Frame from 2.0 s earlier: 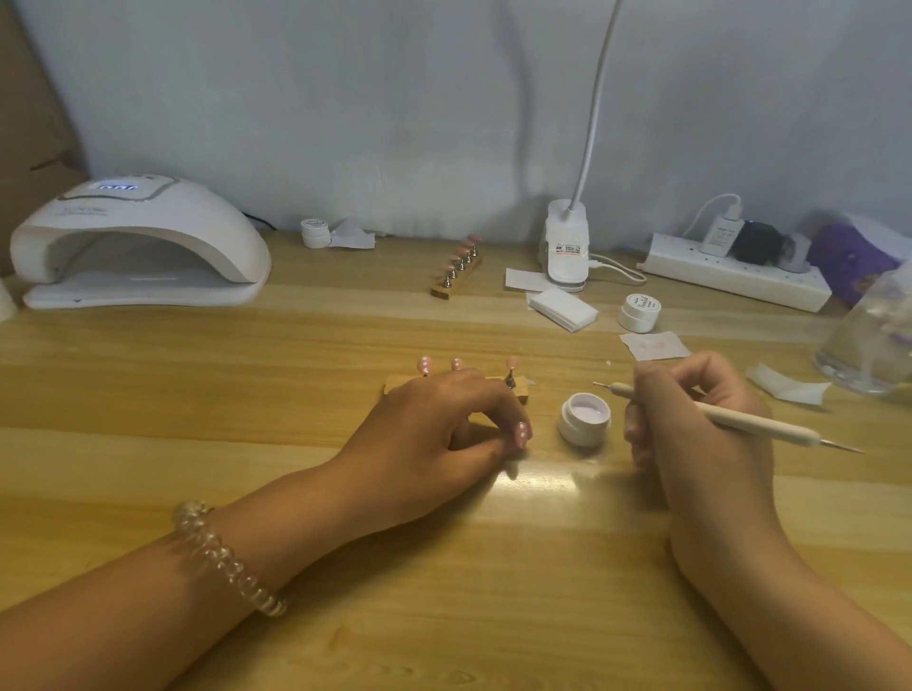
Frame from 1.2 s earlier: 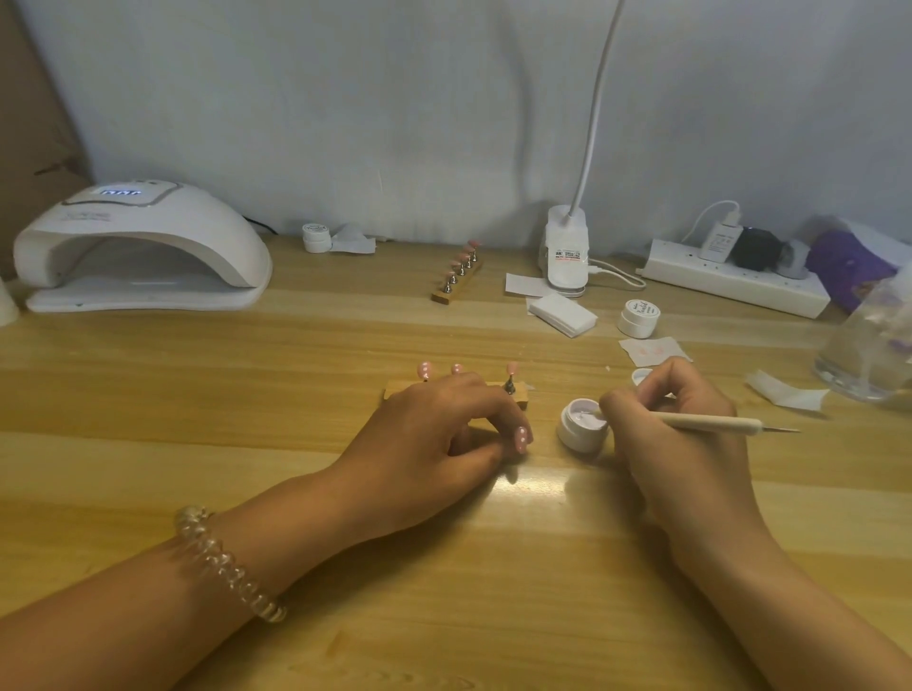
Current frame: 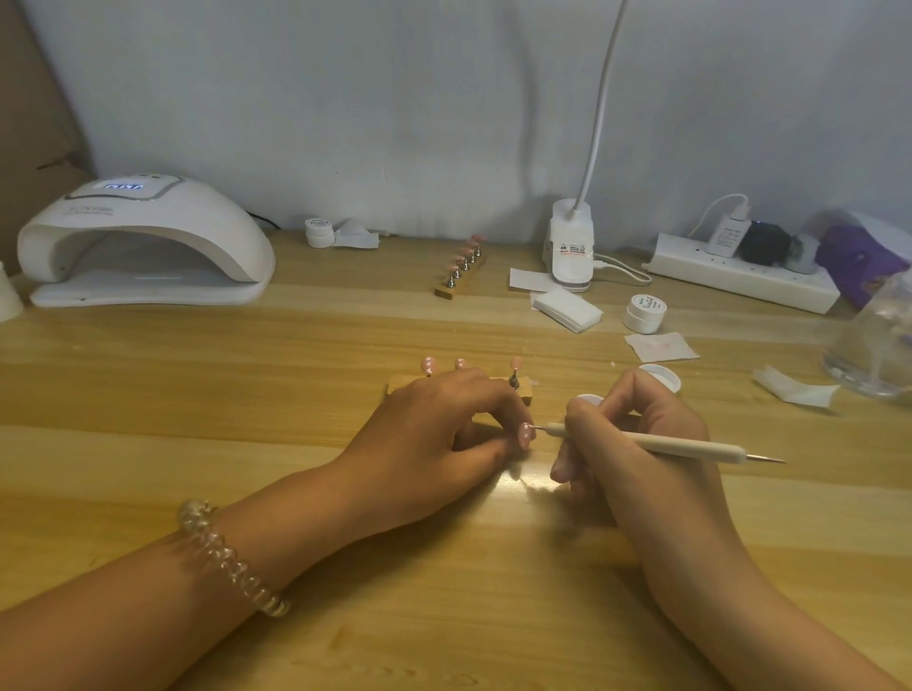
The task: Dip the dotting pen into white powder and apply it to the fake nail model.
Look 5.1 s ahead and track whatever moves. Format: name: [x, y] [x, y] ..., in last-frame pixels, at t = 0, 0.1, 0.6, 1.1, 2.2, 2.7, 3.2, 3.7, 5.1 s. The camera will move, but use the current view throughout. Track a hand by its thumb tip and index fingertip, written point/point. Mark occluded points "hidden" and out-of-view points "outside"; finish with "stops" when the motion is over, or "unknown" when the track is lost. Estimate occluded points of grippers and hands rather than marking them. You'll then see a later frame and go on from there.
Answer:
white dotting pen: [658, 445] [657, 444] [655, 444] [689, 440] [713, 384] [727, 412] [657, 446] stops
right hand: [568, 415]/[601, 431] [565, 414]/[597, 430] [564, 408]/[593, 429] [594, 370]/[614, 409] [638, 342]/[617, 390] [633, 352]/[662, 385] [568, 409]/[602, 434] [564, 399]/[598, 431] [565, 424]/[597, 439]

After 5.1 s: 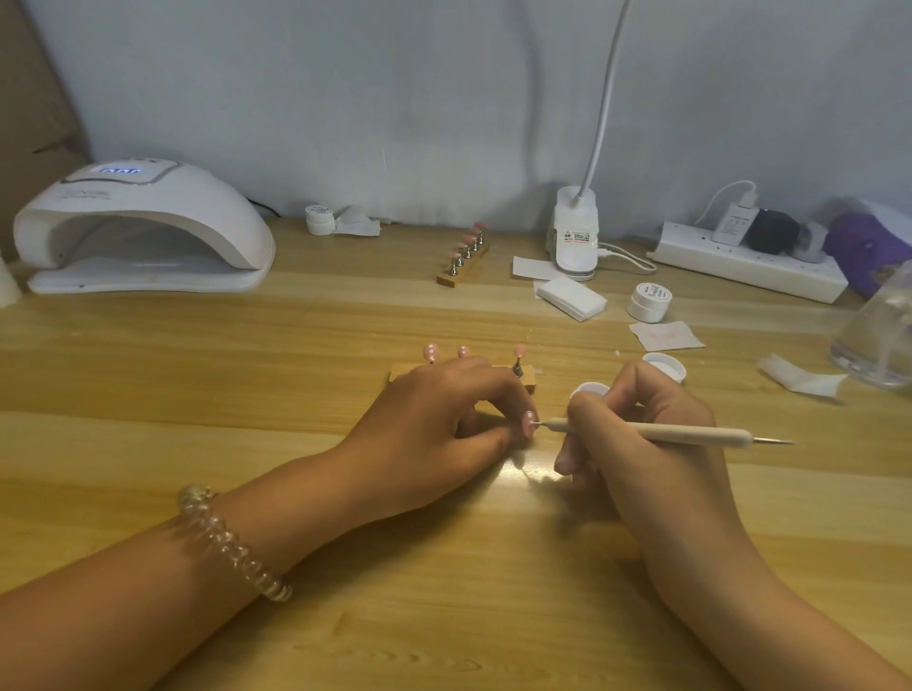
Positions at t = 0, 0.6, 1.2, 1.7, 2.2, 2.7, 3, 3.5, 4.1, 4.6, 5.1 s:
white dotting pen: [663, 432] [737, 410] [710, 392] [711, 393] [705, 412] [676, 431] [670, 434] [663, 436] stops
right hand: [570, 411]/[603, 426] [640, 367]/[667, 391] [615, 369]/[644, 394] [618, 363]/[648, 396] [622, 339]/[643, 364] [576, 390]/[606, 411] [570, 413]/[606, 428] [563, 420]/[597, 431] stops

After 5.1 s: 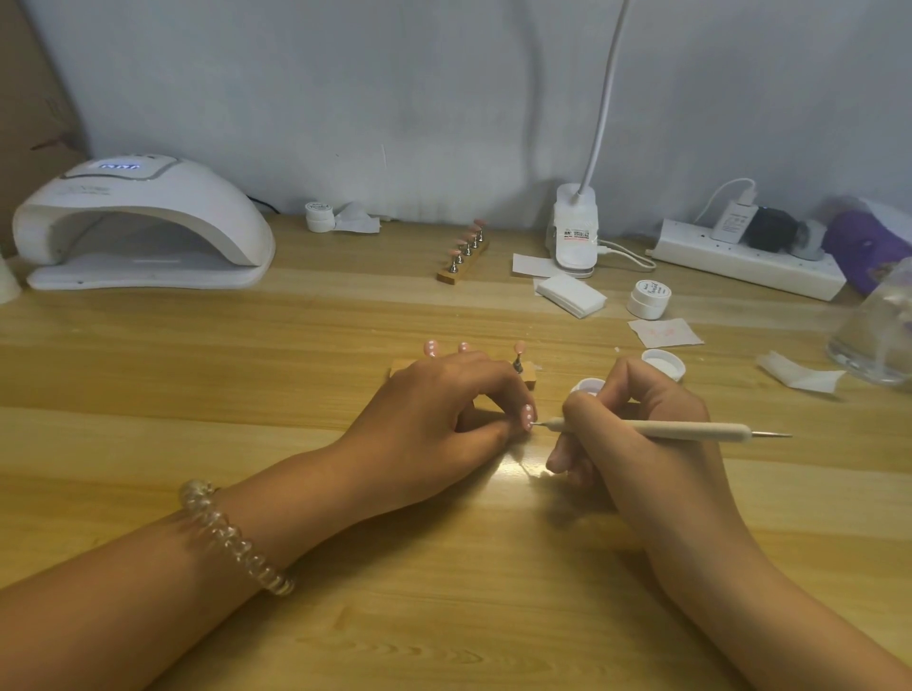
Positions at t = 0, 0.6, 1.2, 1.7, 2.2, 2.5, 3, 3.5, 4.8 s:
white dotting pen: [663, 429] [660, 429] [662, 428] [754, 394] [729, 393] [733, 393] [724, 394] [725, 401] [829, 365]
dotted pink fake nail on metal holder: [527, 417] [527, 418] [529, 419] [527, 416] [526, 412] [525, 428] [476, 295] [492, 344] [493, 357]
left hand: [517, 420]/[530, 420] [517, 425]/[529, 423] [516, 425]/[524, 424] [512, 420]/[527, 420] [522, 423]/[527, 415] [517, 433]/[536, 436] [476, 302]/[479, 299] [497, 346]/[494, 339] [477, 362]/[474, 354]
right hand: [564, 414]/[595, 425] [564, 414]/[597, 426] [569, 388]/[602, 416] [673, 341]/[685, 365] [654, 357]/[668, 374] [653, 352]/[665, 371] [645, 351]/[657, 379] [643, 341]/[658, 376] [785, 262]/[696, 314]

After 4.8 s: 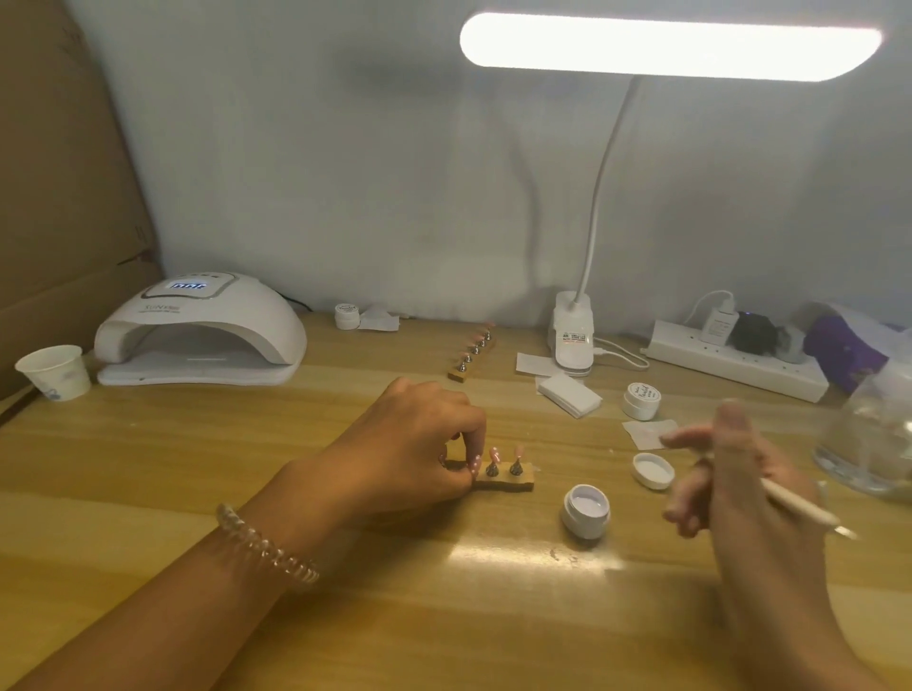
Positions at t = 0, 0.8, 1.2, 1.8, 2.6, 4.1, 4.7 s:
white dotting pen: [781, 494] outside outside outside [699, 617] [667, 647] [662, 654]
dotted pink fake nail on metal holder: [475, 466] [635, 621] [646, 607] [638, 596] [594, 577] [591, 584] [589, 585]
creased white wipe: hidden hidden hidden hidden [611, 544] [601, 564] [597, 567]
left hand: [481, 466]/[478, 460] [627, 628]/[631, 619] [631, 622]/[636, 608] [629, 603]/[638, 593] [591, 586]/[602, 581] [591, 589]/[602, 591] [588, 593]/[599, 596]
right hand: [733, 403]/[669, 435] outside outside outside [617, 564]/[622, 557] [620, 579]/[612, 578] [617, 582]/[610, 579]

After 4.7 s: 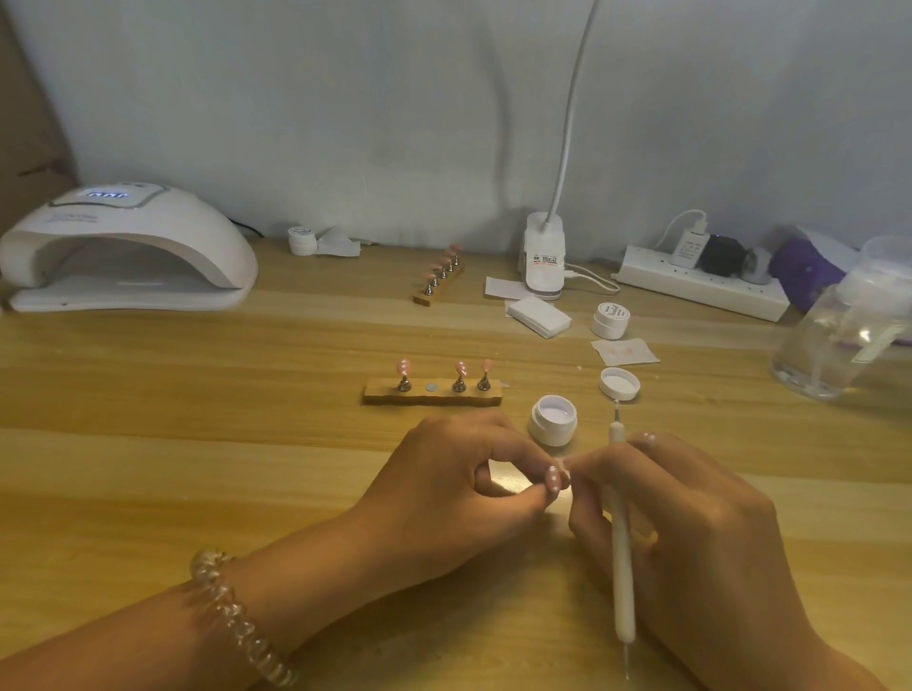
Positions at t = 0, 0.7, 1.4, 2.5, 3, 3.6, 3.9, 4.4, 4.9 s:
white dotting pen: [621, 539] [630, 549] [789, 438] [730, 440] [735, 443] [683, 390] [657, 401] [648, 402] [647, 403]
dotted pink fake nail on metal holder: [553, 482] [553, 482] [538, 443] [434, 369] stops
pale pink fake nail on metal holder: [484, 376] [484, 376] [484, 376] [484, 376] [491, 370] [514, 452] [513, 443] [518, 441] [518, 437]
creased white wipe: [561, 467] [647, 428] [723, 393] [714, 430] [726, 436] [740, 443] stops
left hand: [552, 491]/[562, 492] [554, 491]/[565, 492] [538, 450]/[548, 443] [479, 380]/[459, 352] [504, 374]/[493, 370] [520, 460]/[514, 456] [517, 456]/[515, 450] [525, 450]/[516, 443] [525, 446]/[526, 444]
right hand: [580, 476]/[573, 477] [573, 482]/[569, 485] [733, 404]/[737, 404] [689, 399]/[686, 415] [699, 392]/[674, 403] [625, 348]/[602, 384] [593, 376]/[610, 406] [584, 372]/[601, 406] [585, 368]/[601, 405]

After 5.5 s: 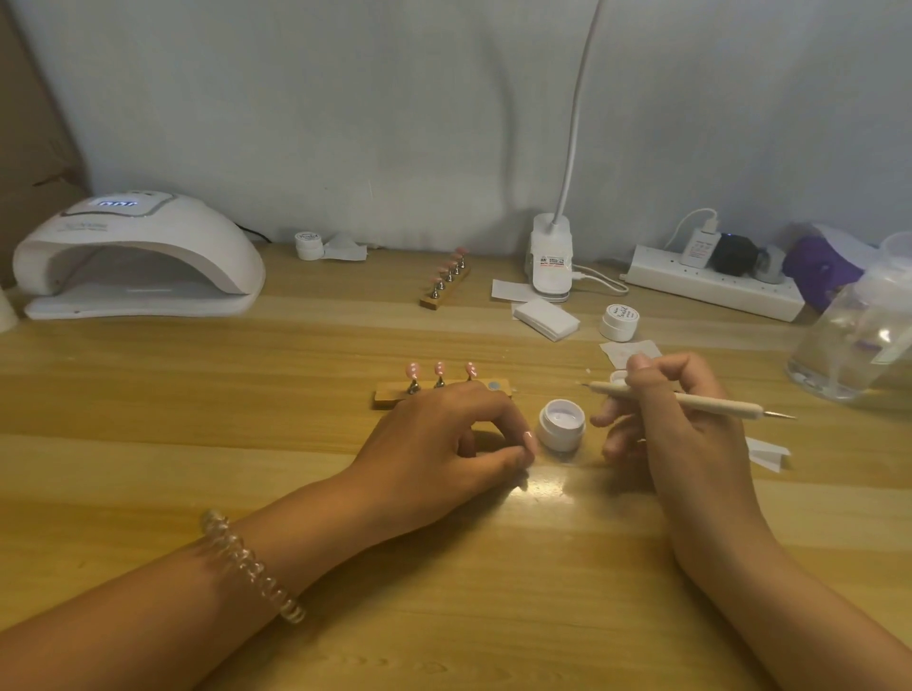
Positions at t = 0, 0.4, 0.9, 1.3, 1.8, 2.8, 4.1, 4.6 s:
white dotting pen: [684, 400] [660, 442] [657, 443] [655, 442] [656, 444] [708, 436] [665, 417] [677, 437]
right hand: [639, 348]/[631, 380] [563, 402]/[593, 427] [565, 419]/[607, 446] [560, 418]/[603, 444] [563, 420]/[599, 447] [610, 394]/[644, 415] [584, 388]/[615, 413] [572, 406]/[616, 427]

